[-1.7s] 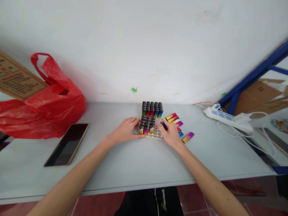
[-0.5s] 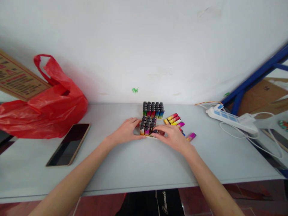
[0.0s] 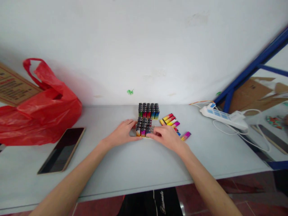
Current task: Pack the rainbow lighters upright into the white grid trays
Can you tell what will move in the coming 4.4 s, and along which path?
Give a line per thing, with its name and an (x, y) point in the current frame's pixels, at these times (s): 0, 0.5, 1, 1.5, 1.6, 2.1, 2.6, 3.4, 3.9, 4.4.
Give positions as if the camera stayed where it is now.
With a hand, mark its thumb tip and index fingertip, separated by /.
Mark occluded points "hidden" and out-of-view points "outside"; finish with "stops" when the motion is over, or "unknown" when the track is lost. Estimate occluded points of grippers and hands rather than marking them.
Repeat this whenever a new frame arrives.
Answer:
red and yellow lighter: (170, 120) (170, 120) (165, 121) (169, 110) (168, 113) (164, 121) (164, 125) (158, 123) (156, 125) (152, 124)
right hand: (146, 134)/(156, 139) (167, 118)/(169, 112) (167, 121)/(165, 118) (172, 111)/(171, 111) (172, 110)/(172, 112) (157, 118)/(160, 126) (156, 122)/(162, 131) (154, 122)/(157, 128) (153, 125)/(154, 129) (168, 117)/(166, 115)

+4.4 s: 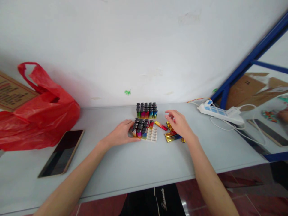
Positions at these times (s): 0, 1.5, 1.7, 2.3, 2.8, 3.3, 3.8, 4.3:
red and yellow lighter: (162, 126) (161, 124) (161, 123) (161, 121) (154, 124) (150, 126) stops
blue and yellow lighter: (174, 138) (174, 138) (174, 138) (174, 138) (174, 138) (174, 138) (174, 138) (171, 124)
right hand: (166, 116)/(163, 113) (154, 121)/(162, 129) (156, 122)/(161, 129) (155, 119)/(160, 126) (152, 121)/(157, 128) (147, 129)/(153, 131) (176, 141)/(172, 136) (171, 122)/(171, 120)

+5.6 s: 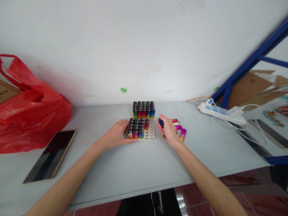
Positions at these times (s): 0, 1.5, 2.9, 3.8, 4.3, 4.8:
blue and yellow lighter: (161, 123) (147, 130) stops
purple and yellow lighter: (183, 135) (183, 135) (163, 125) (164, 126) (159, 126) (150, 131)
right hand: (158, 114)/(160, 127) (145, 129)/(148, 129) (161, 114)/(163, 128) (163, 116)/(163, 129) (154, 123)/(155, 125) (146, 132)/(148, 132)

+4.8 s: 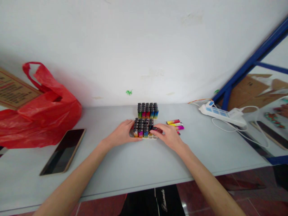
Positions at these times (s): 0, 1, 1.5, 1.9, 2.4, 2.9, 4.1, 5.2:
red and yellow lighter: (173, 122) (169, 122) (167, 120) (169, 123) (169, 124) (170, 126) (155, 132) (151, 133)
right hand: (150, 131)/(152, 131) (175, 123)/(173, 121) (172, 121)/(172, 119) (169, 117)/(167, 116) (162, 121)/(165, 129) (162, 124)/(169, 132) (152, 132)/(157, 137) (180, 134)/(179, 131)

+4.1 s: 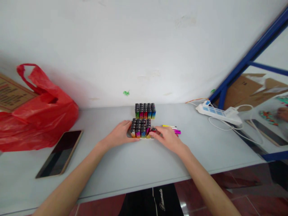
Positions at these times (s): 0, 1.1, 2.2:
purple and yellow lighter: (177, 131) (174, 130) (163, 123)
right hand: (149, 132)/(154, 137) (177, 133)/(176, 131) (156, 124)/(163, 129)

